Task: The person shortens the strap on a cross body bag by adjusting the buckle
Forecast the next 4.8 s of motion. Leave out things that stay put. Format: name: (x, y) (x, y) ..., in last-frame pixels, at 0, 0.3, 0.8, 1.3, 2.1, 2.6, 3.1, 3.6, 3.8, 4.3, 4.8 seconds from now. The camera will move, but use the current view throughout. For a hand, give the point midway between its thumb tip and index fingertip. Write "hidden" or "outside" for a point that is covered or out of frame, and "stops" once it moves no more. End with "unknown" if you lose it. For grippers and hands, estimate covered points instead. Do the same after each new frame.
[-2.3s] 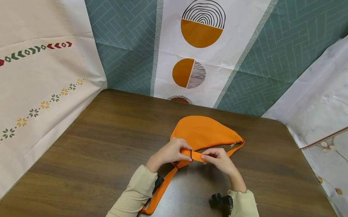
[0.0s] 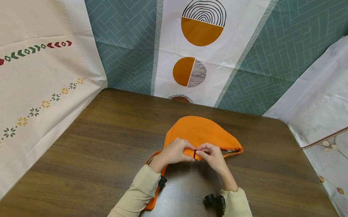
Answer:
left hand: (194, 156) (194, 154) (192, 153) (187, 152) (179, 150) (172, 149) (161, 148) (171, 150) (178, 151) (181, 149) (167, 145)

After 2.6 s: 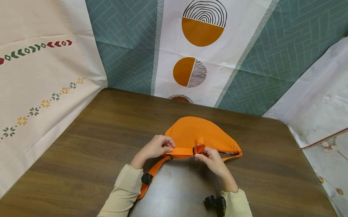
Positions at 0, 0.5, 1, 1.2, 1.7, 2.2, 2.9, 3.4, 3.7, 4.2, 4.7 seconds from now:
left hand: (172, 149) (161, 148) (171, 151) (178, 151) (181, 149) (167, 145) (169, 147) (190, 154) stops

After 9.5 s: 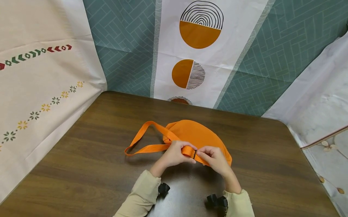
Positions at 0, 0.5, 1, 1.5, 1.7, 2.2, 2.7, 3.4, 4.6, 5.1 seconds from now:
left hand: (195, 156) (194, 152) (193, 150) (191, 151) (188, 150) (184, 147) (183, 150) (169, 147) (173, 147) (172, 145)

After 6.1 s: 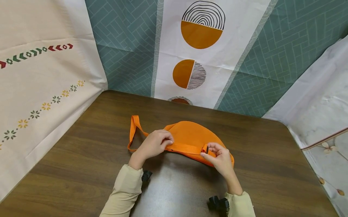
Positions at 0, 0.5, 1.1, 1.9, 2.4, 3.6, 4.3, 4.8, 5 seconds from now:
left hand: (170, 143) (170, 144) (193, 155) (194, 156) (196, 156) (196, 156) (194, 154) (198, 158) (197, 157)

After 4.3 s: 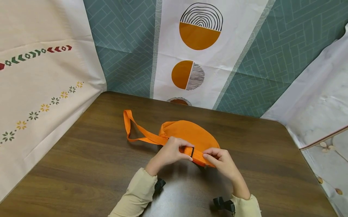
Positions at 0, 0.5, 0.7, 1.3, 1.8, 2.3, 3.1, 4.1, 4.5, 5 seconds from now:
right hand: (201, 157) (196, 156) (196, 156) (201, 159) (197, 157) (198, 158) (196, 158) (195, 157) (193, 157) (190, 154)

